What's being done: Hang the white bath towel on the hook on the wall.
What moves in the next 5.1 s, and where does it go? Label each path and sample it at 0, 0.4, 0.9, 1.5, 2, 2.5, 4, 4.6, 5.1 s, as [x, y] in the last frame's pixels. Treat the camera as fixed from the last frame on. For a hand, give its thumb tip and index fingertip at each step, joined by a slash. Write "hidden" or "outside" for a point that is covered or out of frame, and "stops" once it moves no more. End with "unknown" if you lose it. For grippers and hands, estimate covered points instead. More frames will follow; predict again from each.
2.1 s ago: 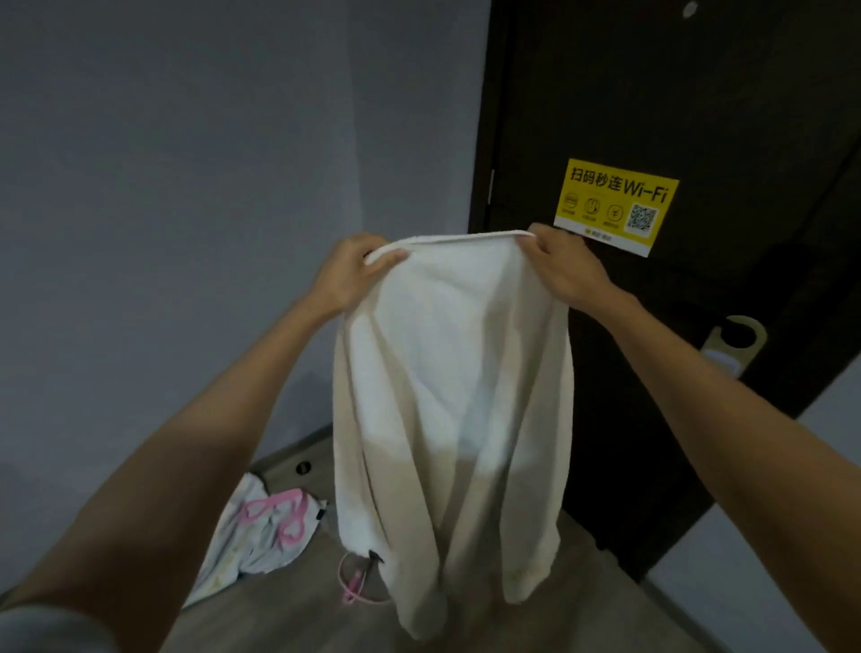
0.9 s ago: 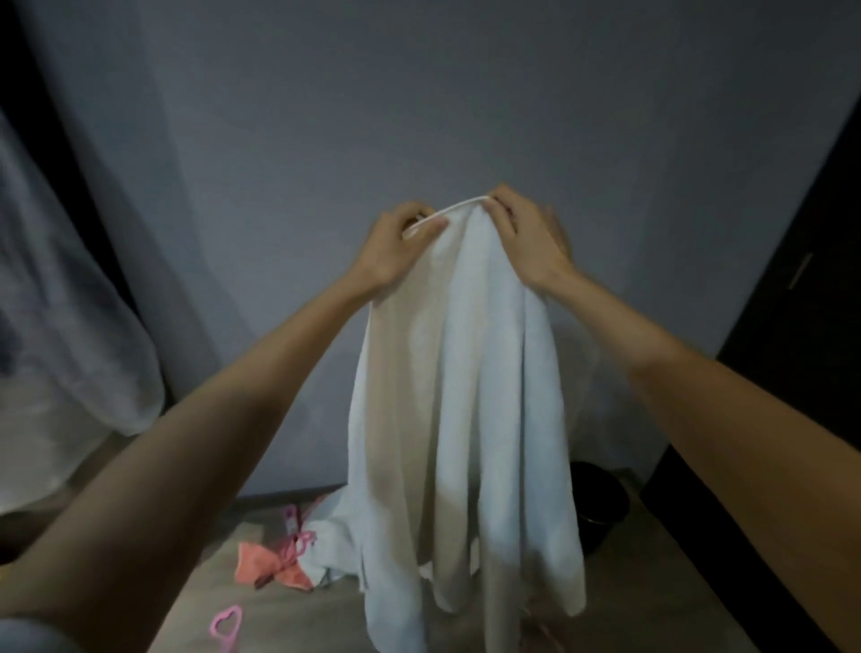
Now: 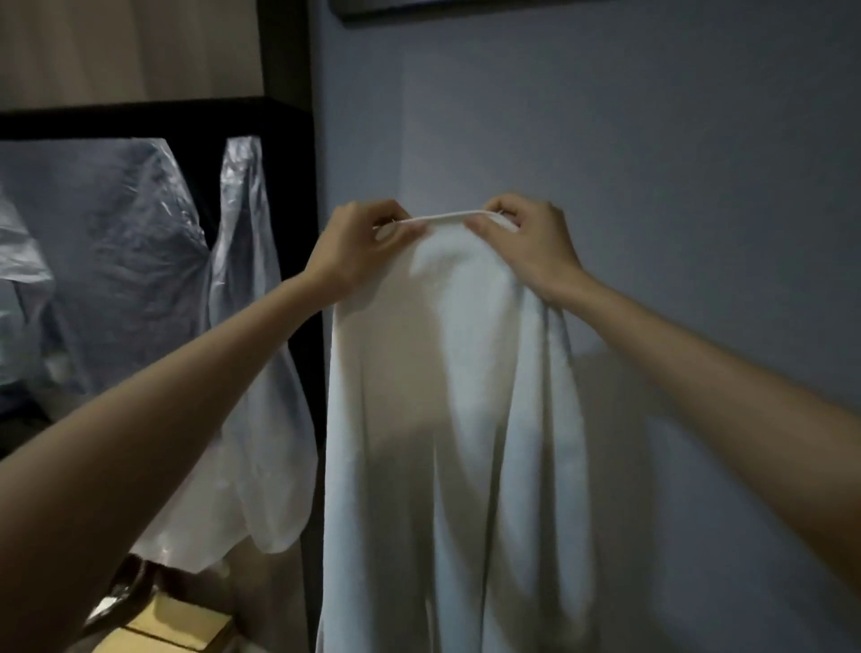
white bath towel: [455, 458] [404, 299] [382, 181] [388, 117] [394, 127] [383, 144] [345, 224] [327, 223] [327, 223]
left hand: [422, 222]/[412, 235] [391, 156]/[383, 168] [357, 32]/[357, 36] outside outside [359, 2]/outside [342, 223]/[333, 188] [360, 336]/[365, 288] [328, 556]/[340, 478]
right hand: [470, 214]/[484, 230] [432, 135]/[438, 143] [401, 16]/[410, 22] outside outside outside [377, 222]/[381, 183] [429, 355]/[429, 303] [436, 568]/[435, 493]

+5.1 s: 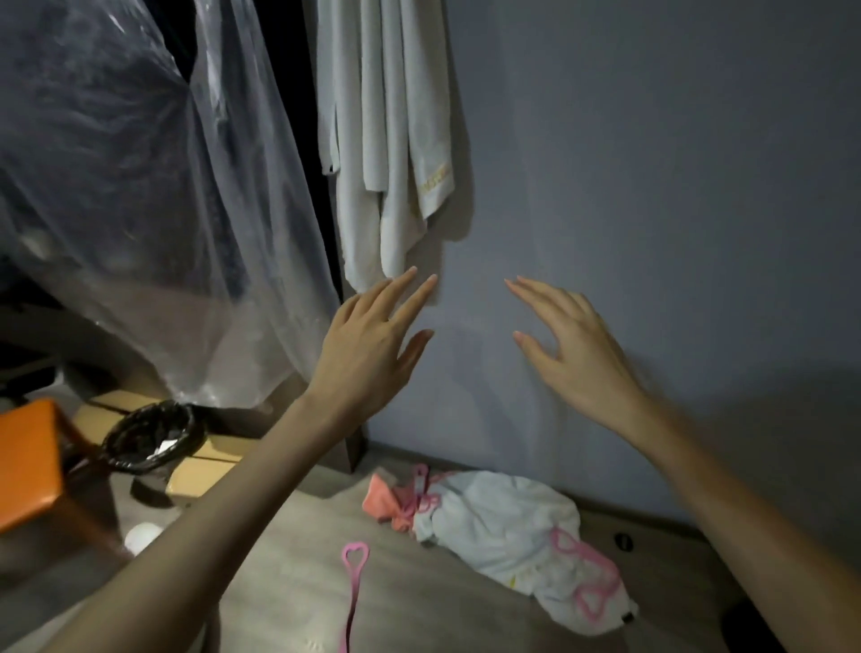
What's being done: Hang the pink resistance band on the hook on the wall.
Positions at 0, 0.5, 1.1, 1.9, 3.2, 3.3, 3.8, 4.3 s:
pink resistance band with heart handles: [351, 613] [351, 613] [351, 613] [343, 620] [356, 422] [361, 394] [463, 284] [650, 206]
left hand: [430, 332]/[429, 274] [296, 471]/[300, 421] [274, 521]/[277, 502] [330, 568]/[337, 553] [357, 362]/[358, 357] [373, 325]/[370, 321] [496, 202]/[488, 190] [663, 74]/[672, 43]
right hand: [518, 332]/[511, 280] [403, 486]/[400, 444] [354, 532]/[357, 512] [341, 582]/[352, 562] [366, 390]/[366, 384] [375, 353]/[379, 356] [479, 255]/[480, 258] [688, 92]/[686, 98]

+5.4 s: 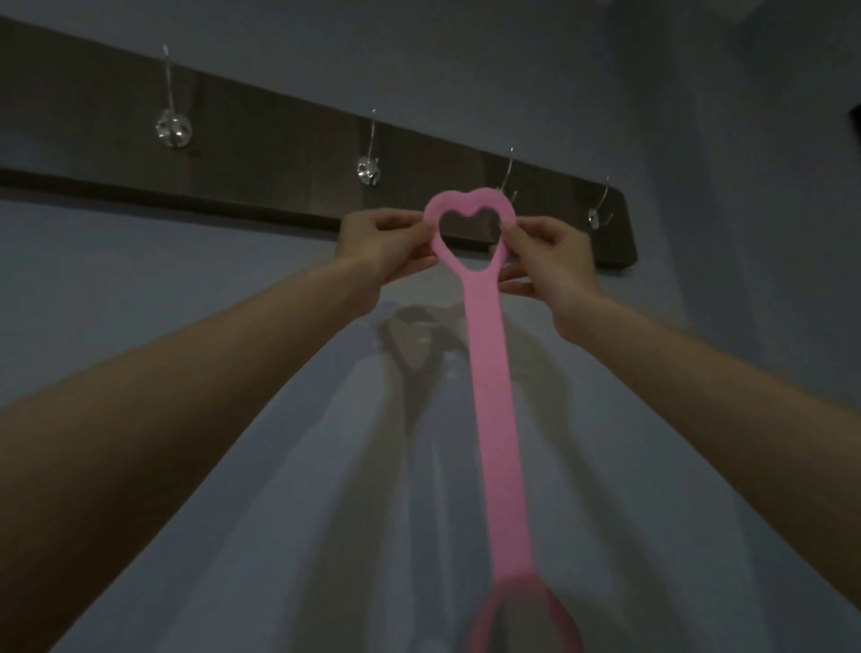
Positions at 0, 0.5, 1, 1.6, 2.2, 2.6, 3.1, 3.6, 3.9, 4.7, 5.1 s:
pink resistance band with heart handles: [498, 431] [539, 345] [511, 298] [521, 318] [508, 327] [541, 318] stops
left hand: [436, 226]/[431, 223] [496, 197]/[484, 192] [492, 149]/[480, 146] [484, 189]/[472, 187] [492, 217]/[482, 201] [520, 284]/[511, 242] [625, 617]/[564, 496] unknown
right hand: [505, 227]/[501, 227] [544, 194]/[547, 180] [535, 157]/[535, 147] [523, 190]/[518, 184] [538, 227]/[530, 206] [576, 289]/[560, 256] outside/[672, 567] unknown

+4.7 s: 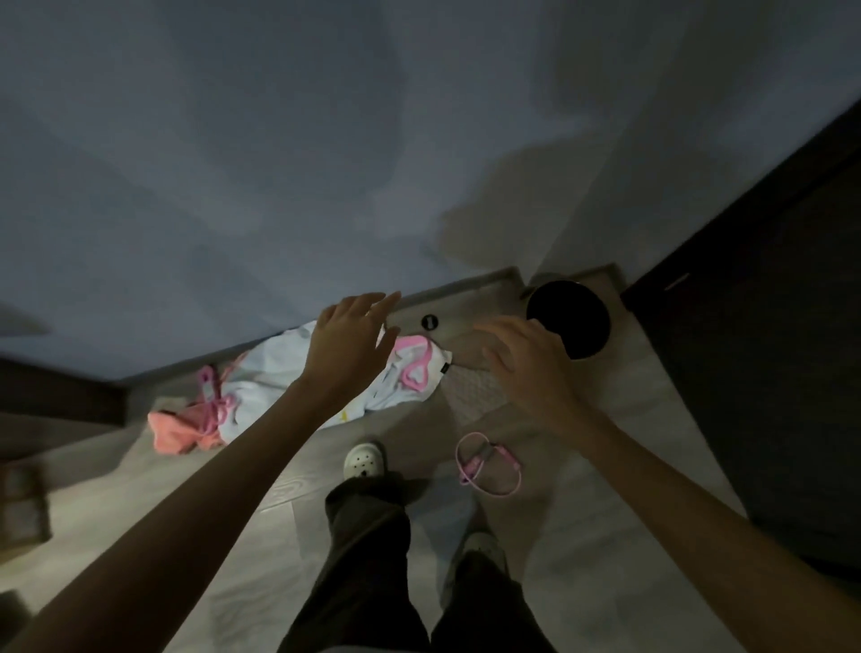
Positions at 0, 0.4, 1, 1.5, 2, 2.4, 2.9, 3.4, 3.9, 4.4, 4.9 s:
pink resistance band with heart handles: [418, 350] [418, 350] [418, 350] [428, 343] [410, 338] [384, 245] [327, 21] outside hidden hidden hidden
left hand: [397, 325]/[394, 289] [333, 322]/[333, 303] [361, 357]/[360, 347] [371, 355]/[361, 354] [362, 322]/[359, 319] [325, 202]/[329, 195] outside unknown
right hand: [492, 351]/[482, 333] [406, 326]/[403, 313] [383, 342]/[380, 333] [380, 344]/[378, 339] [377, 310]/[377, 307] [362, 207]/[364, 198] outside unknown

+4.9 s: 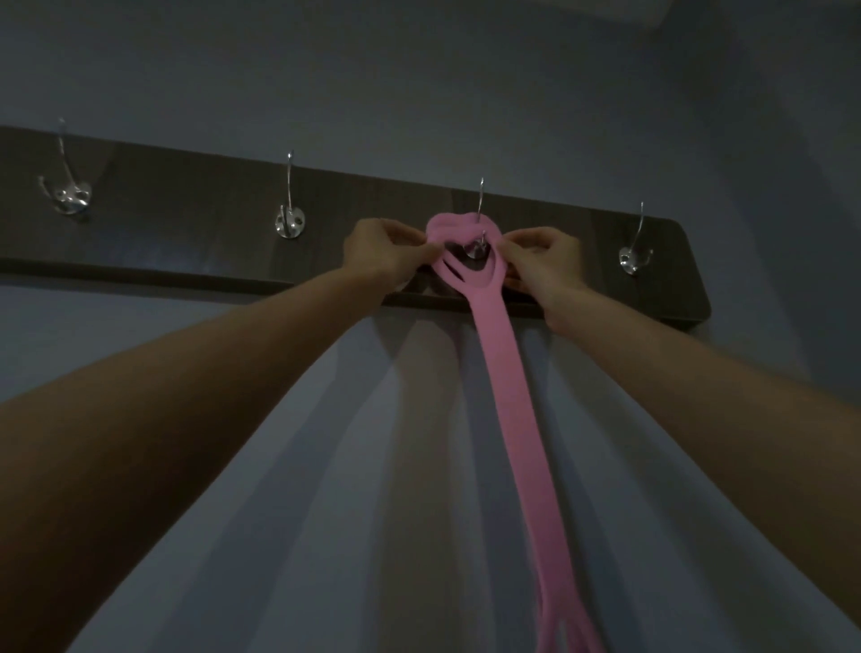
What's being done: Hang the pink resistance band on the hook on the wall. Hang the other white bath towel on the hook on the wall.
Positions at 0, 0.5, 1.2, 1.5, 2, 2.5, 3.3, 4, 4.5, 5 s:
pink resistance band with heart handles: [522, 438] [493, 449] [477, 461] [477, 461] [477, 461] [477, 461] hidden hidden hidden hidden
left hand: [442, 245]/[425, 239] [444, 270]/[427, 249] [325, 418]/[322, 346] [165, 634]/[208, 499] unknown
right hand: [497, 243]/[503, 238] [492, 269]/[501, 252] [414, 435]/[412, 370] outside/[300, 584] unknown

